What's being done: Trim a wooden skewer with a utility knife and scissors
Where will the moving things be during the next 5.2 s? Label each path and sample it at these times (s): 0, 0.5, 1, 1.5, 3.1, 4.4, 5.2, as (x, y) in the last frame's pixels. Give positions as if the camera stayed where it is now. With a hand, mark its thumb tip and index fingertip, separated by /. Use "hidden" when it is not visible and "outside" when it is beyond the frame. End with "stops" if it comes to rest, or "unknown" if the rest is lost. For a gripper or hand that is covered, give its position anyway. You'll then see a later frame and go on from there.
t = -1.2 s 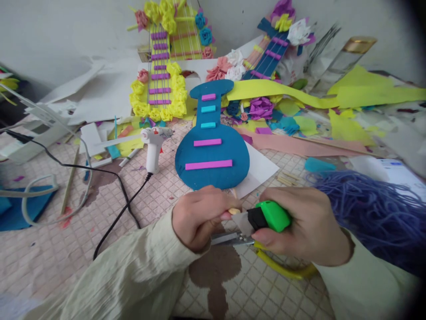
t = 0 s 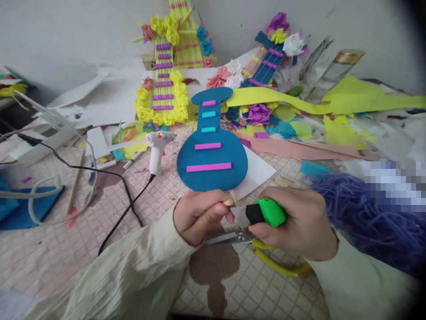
green and black utility knife: (265, 212) (264, 213) (262, 216) (260, 218) (403, 151) outside (405, 194)
short wooden skewer piece: (228, 203) (231, 205) (229, 207) (227, 210) hidden hidden (272, 165)
left hand: (229, 207)/(232, 223) (230, 210)/(237, 219) (232, 213)/(237, 217) (235, 223)/(236, 231) (223, 206)/(220, 200) (242, 205)/(255, 203) (289, 175)/(273, 168)
right hand: (246, 227)/(264, 216) (246, 227)/(263, 215) (243, 230)/(263, 221) (244, 224)/(264, 218) outside/(358, 166) unknown

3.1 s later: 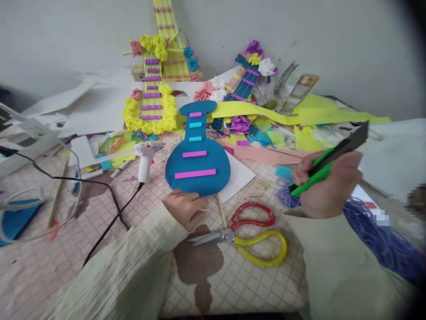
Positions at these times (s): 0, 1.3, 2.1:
green and black utility knife: (329, 160) (349, 179) (326, 191)
left hand: (209, 209)/(206, 204) (223, 207)/(234, 205) (257, 180)/(248, 174)
right hand: (349, 154)/(307, 170) (417, 137)/(341, 174) (324, 168)/(298, 182)

